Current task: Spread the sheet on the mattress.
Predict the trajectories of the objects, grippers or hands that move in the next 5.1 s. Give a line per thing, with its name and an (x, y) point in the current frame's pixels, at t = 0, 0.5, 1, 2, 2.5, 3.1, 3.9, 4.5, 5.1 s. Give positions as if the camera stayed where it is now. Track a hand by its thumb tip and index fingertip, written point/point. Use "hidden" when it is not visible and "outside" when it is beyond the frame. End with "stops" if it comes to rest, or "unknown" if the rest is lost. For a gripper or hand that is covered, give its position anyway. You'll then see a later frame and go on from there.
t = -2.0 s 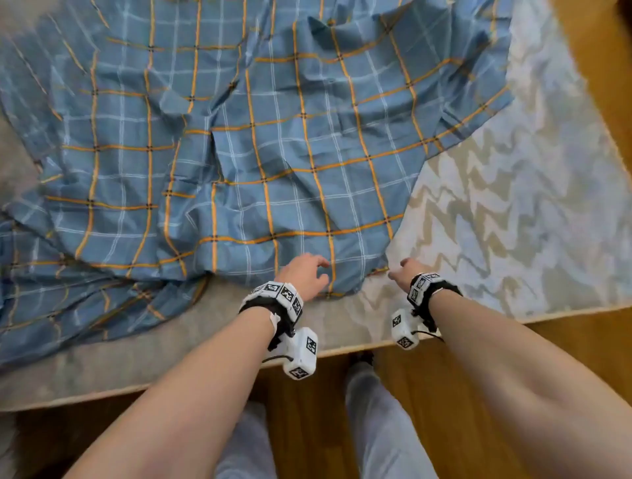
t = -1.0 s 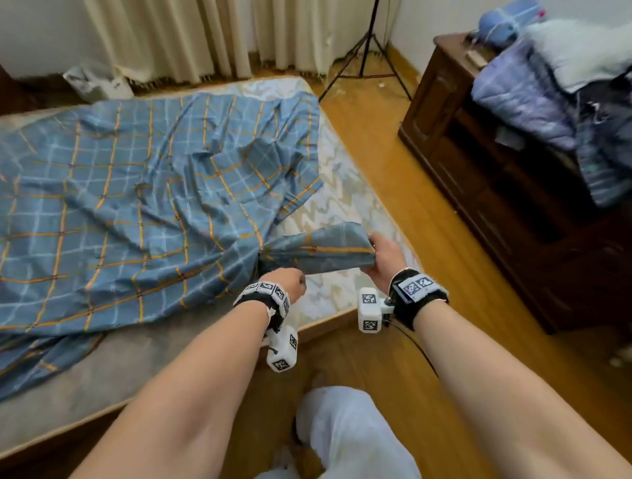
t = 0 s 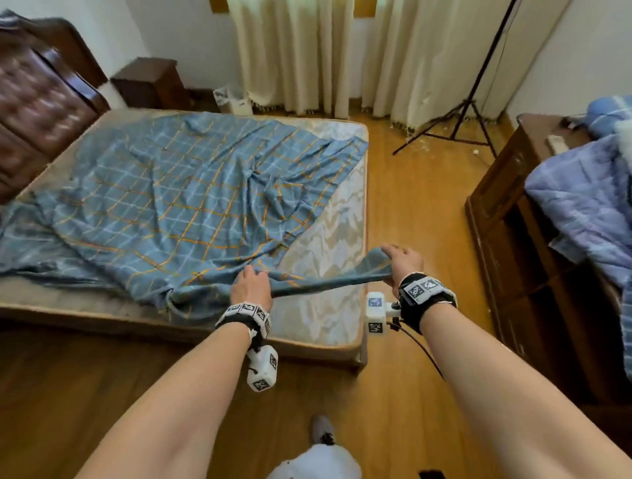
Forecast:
blue plaid bed sheet: (193, 202) (267, 200) (327, 202) (306, 272) (225, 217) (225, 217) (276, 225) (274, 157) (312, 151)
left hand: (263, 291)/(262, 277) (393, 292)/(365, 269) (451, 300)/(443, 297) outside (402, 287)/(395, 278) (361, 188)/(347, 192) (325, 218)/(324, 219) (377, 141)/(372, 150) (424, 131)/(426, 137)
right hand: (380, 246)/(383, 249) (421, 238)/(412, 239) (502, 270)/(485, 268) (444, 394)/(441, 395) (437, 251)/(432, 251) (381, 167)/(373, 165) (326, 189)/(325, 189) (367, 111)/(366, 109) (402, 83)/(398, 89)

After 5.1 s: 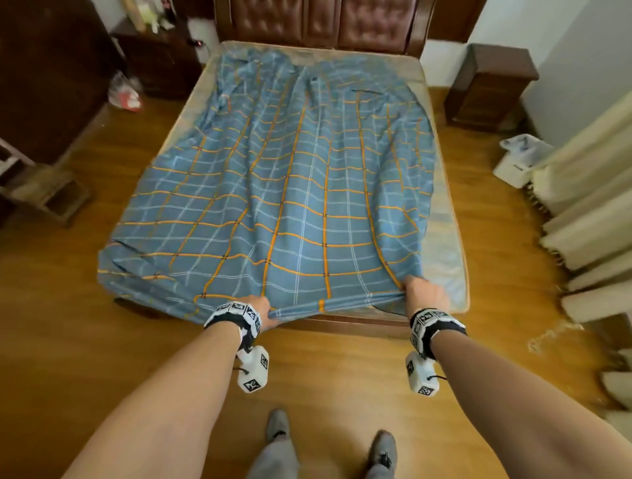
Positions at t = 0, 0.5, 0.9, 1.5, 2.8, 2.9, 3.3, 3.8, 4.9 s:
blue plaid bed sheet: (291, 193) (319, 212) (323, 199) (387, 208) (279, 162) (279, 162) (279, 162) (279, 162) (375, 54)
left hand: (279, 323)/(262, 324) (348, 353)/(346, 339) (528, 306)/(524, 307) (551, 341)/(537, 339) (545, 74)/(545, 79) (530, 67)/(527, 72) (499, 30)/(490, 36) (453, 3)/(448, 12) (395, 62)/(388, 67)
right hand: (414, 291)/(407, 289) (562, 304)/(555, 289) (569, 299)/(570, 292) outside/(626, 318) (597, 76)/(587, 69) (577, 68)/(566, 61) (531, 26)/(521, 25) outside (386, 50)/(383, 51)

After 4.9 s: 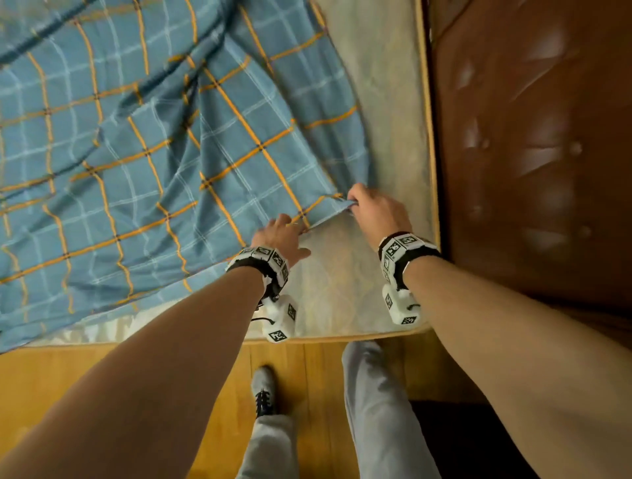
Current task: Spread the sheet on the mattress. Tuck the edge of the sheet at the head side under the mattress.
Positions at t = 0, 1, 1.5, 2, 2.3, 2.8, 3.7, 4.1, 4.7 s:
blue plaid bed sheet: (163, 153) (121, 335) (121, 326) outside (153, 81) (153, 81) (153, 81) (153, 81) outside
left hand: (309, 246)/(302, 226) outside outside outside outside outside outside outside outside
right hand: (348, 208)/(354, 200) outside outside outside outside outside outside outside outside

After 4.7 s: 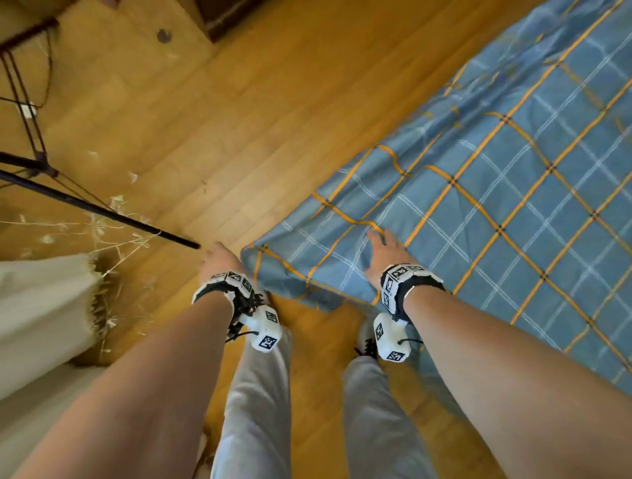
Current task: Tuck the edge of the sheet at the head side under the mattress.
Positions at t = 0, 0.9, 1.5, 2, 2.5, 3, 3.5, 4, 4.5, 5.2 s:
blue plaid bed sheet: (504, 198) outside outside outside outside outside outside outside outside outside

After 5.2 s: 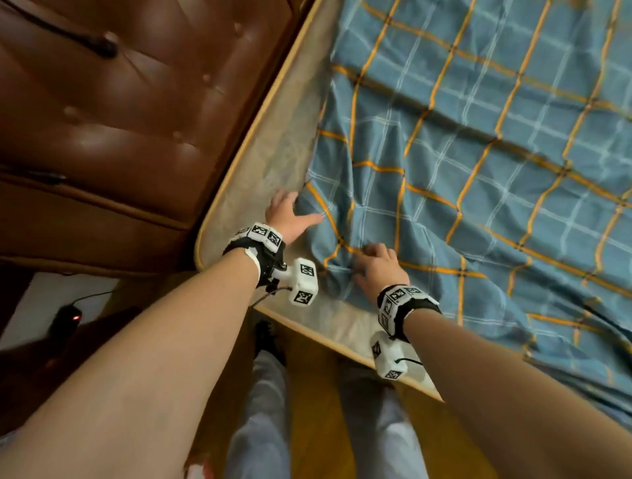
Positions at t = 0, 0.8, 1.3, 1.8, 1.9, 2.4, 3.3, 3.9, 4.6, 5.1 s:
blue plaid bed sheet: (484, 173) (407, 168) (388, 245) (372, 274) (360, 272) (341, 291) (350, 280) (354, 240) (392, 160) (370, 162)
left hand: (320, 217)/(297, 196) (208, 239)/(185, 261) (183, 318)/(176, 329) (196, 368)/(192, 360) (172, 347)/(166, 339) (173, 349)/(175, 346) (121, 362)/(116, 358) (153, 323)/(154, 316) (223, 228)/(216, 221) (218, 220)/(219, 230)
right hand: (355, 278)/(356, 263) (300, 271)/(300, 287) (260, 361)/(286, 315) (256, 375)/(269, 346) (249, 387)/(258, 345) (224, 348)/(243, 369) (265, 369)/(277, 341) (241, 317)/(254, 294) (270, 211)/(285, 217) (282, 198)/(293, 209)

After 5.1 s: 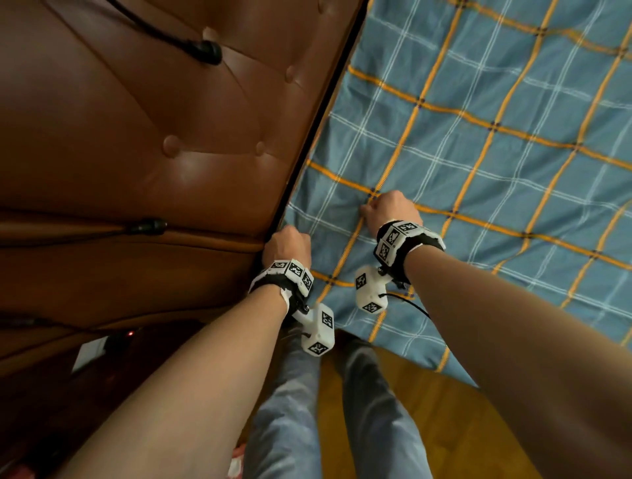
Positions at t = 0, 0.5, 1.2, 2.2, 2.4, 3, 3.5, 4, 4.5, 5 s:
blue plaid bed sheet: (479, 168) (486, 158) (486, 169) (470, 176) (450, 196) (414, 203) (430, 198) (413, 185) (413, 208) (411, 217)
left hand: (296, 235)/(295, 245) (307, 207)/(290, 191) (321, 214)/(295, 189) (273, 278)/(259, 284) (270, 290)/(280, 300) (244, 297)/(252, 304) (284, 286)/(280, 299) (277, 292)/(280, 303) (269, 289)/(271, 301) (268, 288)/(262, 279)
right hand: (363, 207)/(375, 219) (358, 204)/(362, 214) (360, 202)/(362, 210) (344, 227)/(347, 208) (314, 244)/(324, 237) (292, 246)/(303, 254) (311, 199)/(330, 218) (314, 187)/(325, 197) (293, 180)/(301, 189) (291, 194)/(300, 195)

